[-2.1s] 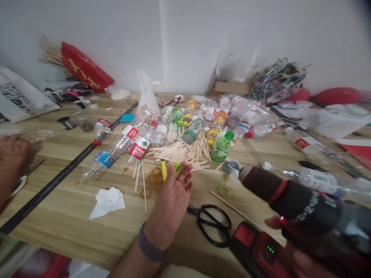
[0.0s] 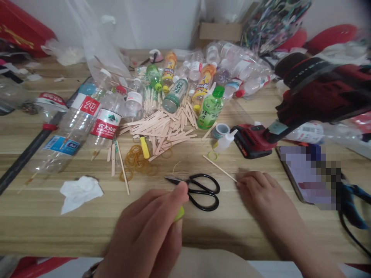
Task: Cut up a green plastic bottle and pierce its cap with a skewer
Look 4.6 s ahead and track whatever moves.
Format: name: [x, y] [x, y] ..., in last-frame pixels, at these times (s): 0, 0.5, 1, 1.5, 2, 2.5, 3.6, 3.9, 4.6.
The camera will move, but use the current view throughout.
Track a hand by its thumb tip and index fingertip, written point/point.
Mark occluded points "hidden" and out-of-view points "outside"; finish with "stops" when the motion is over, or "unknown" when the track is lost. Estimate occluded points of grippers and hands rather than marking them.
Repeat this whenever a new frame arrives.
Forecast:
green bottle cap: [179, 212] [177, 197] [175, 186] [174, 178] [172, 176] [187, 191] [194, 205] stops
wooden skewer: [226, 173] [229, 172] [201, 172] [201, 190] [194, 197] [186, 203] [173, 211] [186, 219] [185, 224]
black scissors: [196, 188] [191, 193] [170, 201] [174, 187] stops
left hand: [178, 222]/[191, 195] [188, 215]/[201, 205] [162, 220]/[174, 207] [177, 175]/[177, 167] [172, 174]/[173, 166] [189, 197]/[185, 180] [202, 216]/[198, 193] [202, 215]/[197, 195] [199, 214]/[193, 203]
right hand: [240, 182]/[240, 185] [250, 192]/[251, 192] [218, 190]/[216, 190] [235, 217]/[229, 209] unknown

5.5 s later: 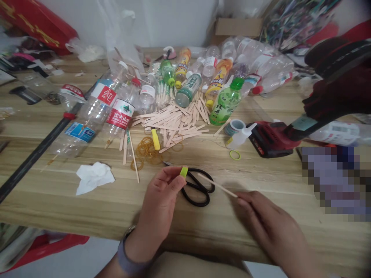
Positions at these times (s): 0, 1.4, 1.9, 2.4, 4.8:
green bottle cap: [184, 172] [193, 187] [196, 192] [195, 193] [182, 150]
wooden skewer: [223, 189] [224, 196] [226, 192] [235, 193] [224, 153]
left hand: [189, 176]/[181, 170] [191, 189]/[201, 178] [197, 193]/[204, 185] [194, 193]/[203, 184] [187, 166]/[193, 167]
right hand: [241, 202]/[234, 200] [254, 215]/[240, 201] [238, 199]/[234, 183] [254, 201]/[249, 187] [244, 169]/[242, 158]

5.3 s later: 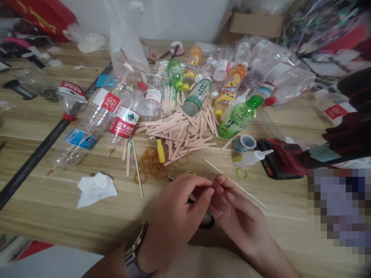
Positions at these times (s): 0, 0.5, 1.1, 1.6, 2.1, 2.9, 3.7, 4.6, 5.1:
left hand: [206, 188]/[212, 188] [199, 188]/[204, 190] [195, 182]/[201, 183] [190, 185]/[196, 193] [194, 182]/[198, 187] [197, 192]/[203, 197] [188, 194]/[193, 201] [182, 178]/[188, 182] [172, 159]/[173, 161]
right hand: [229, 193]/[220, 182] [210, 195]/[202, 185] [210, 192]/[199, 184] [209, 193]/[199, 190] [206, 194]/[196, 180] [208, 190]/[202, 174] [207, 196]/[203, 184] unknown

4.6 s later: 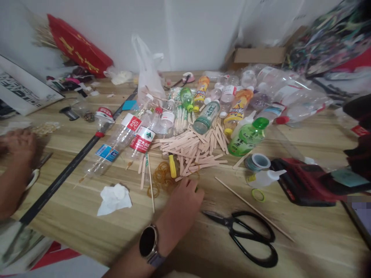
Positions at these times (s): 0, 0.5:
left hand: [192, 195]/[198, 200] [183, 175]/[184, 177]

